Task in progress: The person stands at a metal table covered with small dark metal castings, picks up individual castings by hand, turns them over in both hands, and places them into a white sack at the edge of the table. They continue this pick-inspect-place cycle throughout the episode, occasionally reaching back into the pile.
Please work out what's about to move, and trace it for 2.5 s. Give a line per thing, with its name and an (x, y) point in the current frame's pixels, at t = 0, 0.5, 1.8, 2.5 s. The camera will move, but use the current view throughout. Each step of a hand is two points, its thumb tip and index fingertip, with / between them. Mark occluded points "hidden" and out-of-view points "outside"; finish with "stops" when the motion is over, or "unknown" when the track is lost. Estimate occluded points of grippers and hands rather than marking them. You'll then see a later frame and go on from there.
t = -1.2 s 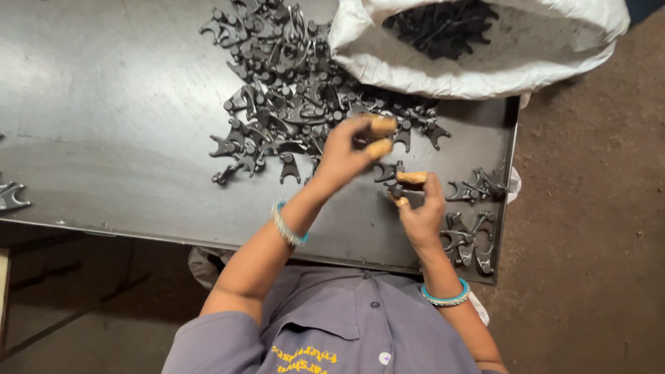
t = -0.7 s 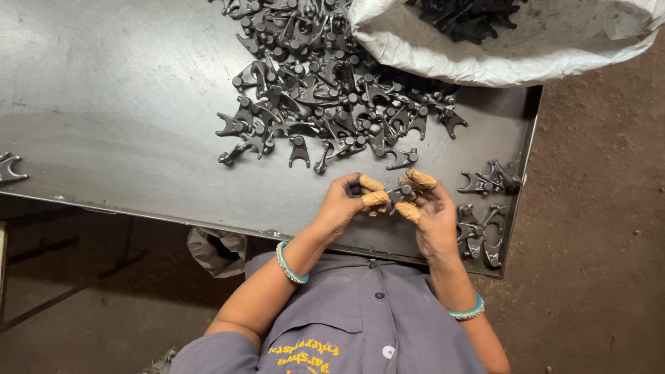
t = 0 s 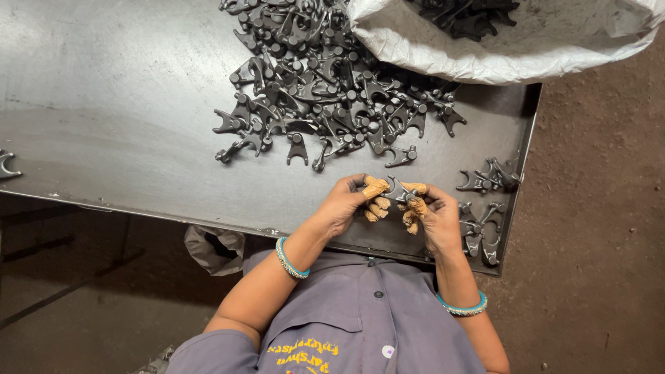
dark metal fork casting: (397, 193) (357, 193) (351, 188) (394, 64)
dark metal fork casting: (401, 157) (401, 157) (382, 185) (407, 69)
left hand: (378, 187)/(383, 187) (351, 162)/(375, 180) (355, 160)/(372, 162) (405, 30)/(415, 38)
right hand: (411, 199)/(407, 190) (402, 175)/(410, 148) (372, 188)/(377, 176) (418, 171)/(429, 149)

